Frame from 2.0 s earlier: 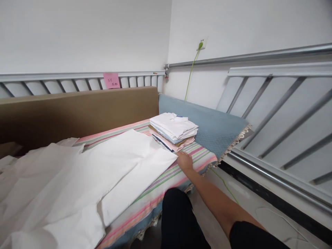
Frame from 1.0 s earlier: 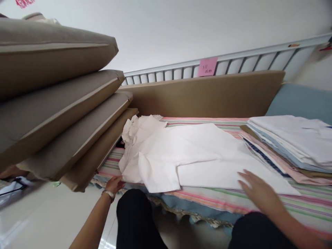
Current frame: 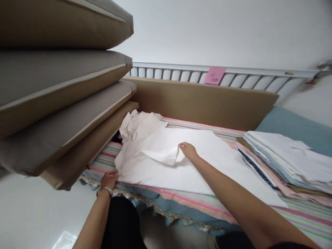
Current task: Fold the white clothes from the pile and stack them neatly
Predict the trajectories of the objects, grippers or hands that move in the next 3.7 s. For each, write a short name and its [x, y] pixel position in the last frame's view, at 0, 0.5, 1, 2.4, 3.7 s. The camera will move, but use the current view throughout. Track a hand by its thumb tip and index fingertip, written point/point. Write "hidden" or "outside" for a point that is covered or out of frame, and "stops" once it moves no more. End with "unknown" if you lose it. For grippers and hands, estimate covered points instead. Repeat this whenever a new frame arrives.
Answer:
white short-sleeved garment: [189, 165] [186, 162] [182, 161] [181, 162] [188, 164]
left hand: [118, 174]/[115, 171] [150, 162]/[154, 159] [159, 150]/[160, 152] [161, 170]/[163, 169] [115, 179]/[113, 174]
right hand: [182, 146]/[178, 145] [185, 158]/[181, 157] [174, 157]/[173, 157] [183, 171]/[183, 167] [191, 182]/[185, 176]

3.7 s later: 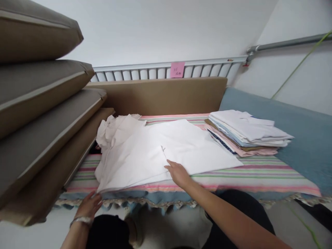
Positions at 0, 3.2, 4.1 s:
white short-sleeved garment: [166, 156] [175, 156] [168, 153]
left hand: [98, 192]/[96, 188] [158, 171]/[155, 161] [117, 142]/[114, 145]
right hand: [171, 170]/[166, 167] [198, 156]/[197, 151] [132, 169]/[127, 160]

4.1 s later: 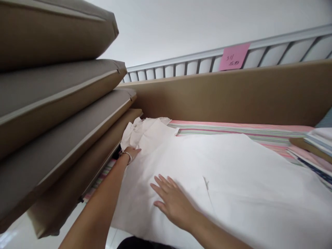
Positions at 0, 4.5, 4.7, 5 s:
white short-sleeved garment: [215, 190] [220, 201] [218, 195] [213, 189]
right hand: [155, 203]/[150, 184] [257, 159]/[261, 152] [255, 164]/[260, 157] [233, 153]/[231, 146]

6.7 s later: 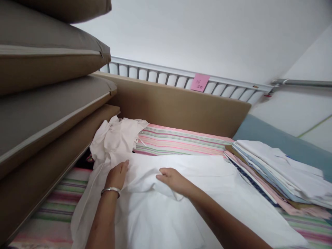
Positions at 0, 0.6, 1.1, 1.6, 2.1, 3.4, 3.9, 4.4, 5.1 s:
white short-sleeved garment: [192, 201] [192, 199] [193, 202] [194, 203] [188, 201] [191, 201] [183, 193] [196, 193] [200, 189]
left hand: [126, 160]/[129, 164] [136, 162]/[137, 159] [140, 168]/[140, 164] [139, 169]/[139, 166] [122, 169]/[125, 157] [139, 164]/[134, 157] unknown
right hand: [157, 176]/[165, 181] [165, 160]/[165, 165] [170, 184]/[168, 171] [180, 193]/[174, 191] [152, 160]/[147, 158] [168, 159]/[167, 156] [157, 188]/[158, 173] [248, 196]/[245, 189] [298, 223]/[289, 218]

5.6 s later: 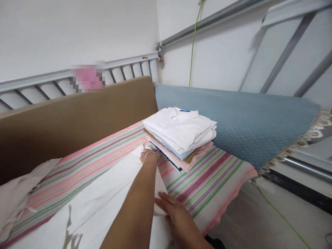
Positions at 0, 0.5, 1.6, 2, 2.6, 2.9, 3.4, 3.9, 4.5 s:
white short-sleeved garment: [104, 211] [92, 224] outside outside outside outside outside outside outside
left hand: [158, 155]/[147, 152] [139, 152]/[137, 153] [59, 235]/[58, 223] outside/[57, 242] outside/[80, 235] [81, 248]/[82, 246] [89, 215]/[88, 197] outside outside
right hand: [168, 217]/[153, 199] [164, 223]/[149, 205] outside [109, 233]/[110, 212] [110, 226]/[113, 206] [112, 214]/[111, 203] outside [92, 239]/[84, 246] [94, 244]/[87, 238]

